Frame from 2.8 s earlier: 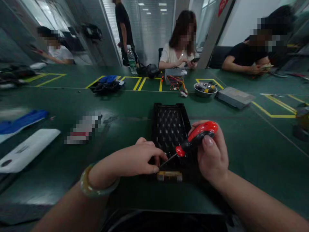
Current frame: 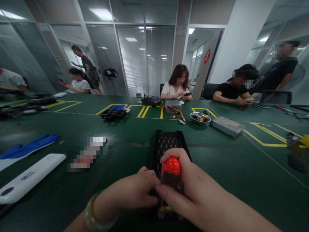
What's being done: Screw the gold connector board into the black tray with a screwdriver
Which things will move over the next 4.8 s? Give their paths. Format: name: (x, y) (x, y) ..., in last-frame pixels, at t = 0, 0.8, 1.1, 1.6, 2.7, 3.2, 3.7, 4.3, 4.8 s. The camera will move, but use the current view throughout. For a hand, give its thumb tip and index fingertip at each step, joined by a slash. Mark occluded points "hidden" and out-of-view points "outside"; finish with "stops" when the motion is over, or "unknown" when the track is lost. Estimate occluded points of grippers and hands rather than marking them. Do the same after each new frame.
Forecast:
small black screw: hidden hidden hidden hidden (175, 184) (172, 179) (168, 172) (164, 164) hidden
right hand: (163, 190)/(161, 168) (167, 190)/(155, 157) (190, 163)/(188, 136) (191, 154)/(190, 143) (197, 141)/(197, 129) (200, 141)/(200, 130) (187, 153)/(188, 145) (193, 153)/(192, 141) (198, 159)/(200, 144)

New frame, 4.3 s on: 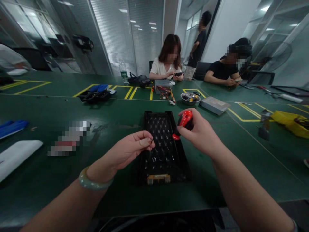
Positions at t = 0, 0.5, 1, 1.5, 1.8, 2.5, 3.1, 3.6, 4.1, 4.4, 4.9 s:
left hand: (152, 141)/(151, 141) (170, 166)/(171, 170) (173, 172)/(173, 175) (174, 171)/(173, 175) (173, 171)/(173, 174) (172, 169)/(170, 172) (171, 167)/(169, 170) (169, 167)/(172, 167) (173, 177)/(175, 172) (172, 176)/(174, 175) (171, 178)/(173, 176)
right hand: (180, 129)/(180, 118) (185, 134)/(188, 120) (185, 135)/(189, 120) (185, 135)/(189, 120) (191, 133)/(197, 118) (203, 161)/(216, 142) (203, 157)/(215, 138) (202, 156)/(214, 137) (209, 155)/(221, 135) (210, 154)/(225, 135) (206, 156)/(219, 137)

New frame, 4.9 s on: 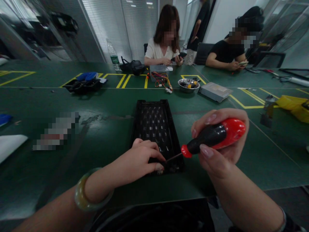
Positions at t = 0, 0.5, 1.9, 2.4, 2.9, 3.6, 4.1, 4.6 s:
right hand: (198, 147)/(215, 123) (197, 148)/(214, 125) (181, 148)/(189, 104) (178, 148)/(185, 106) (188, 144)/(204, 103) (180, 152)/(185, 103) (171, 153)/(181, 107) (199, 131)/(198, 96)

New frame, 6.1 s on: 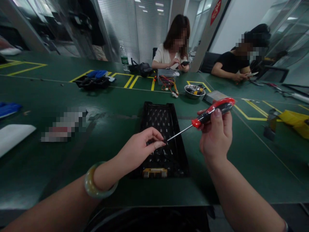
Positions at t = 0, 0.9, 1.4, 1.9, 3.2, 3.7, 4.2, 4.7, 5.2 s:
left hand: (164, 143)/(162, 141) (163, 148)/(165, 144) (163, 148)/(165, 143) (165, 149)/(167, 143) (165, 146)/(167, 143) (165, 162)/(166, 163) (163, 162)/(165, 166) (164, 163)/(165, 165) (165, 164)/(165, 164)
right hand: (215, 111)/(214, 107) (195, 119)/(205, 108) (191, 118)/(199, 108) (199, 120)/(206, 110) (204, 116)/(208, 112) (207, 117)/(210, 111) stops

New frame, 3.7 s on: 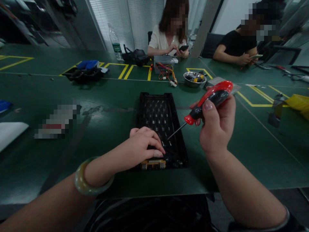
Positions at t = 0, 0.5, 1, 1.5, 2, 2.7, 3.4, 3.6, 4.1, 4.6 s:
right hand: (206, 102)/(211, 95) (206, 103)/(210, 94) (207, 103)/(211, 95) (205, 104)/(210, 94) (211, 112)/(220, 95) (185, 130)/(186, 104) (171, 146)/(182, 95) (173, 138)/(190, 94) (180, 133)/(189, 90) (229, 105)/(248, 82)

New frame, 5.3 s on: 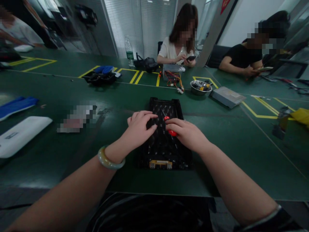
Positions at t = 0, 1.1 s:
left hand: (156, 125)/(157, 118) (148, 122)/(151, 110)
right hand: (175, 131)/(165, 129) (181, 124)/(186, 122)

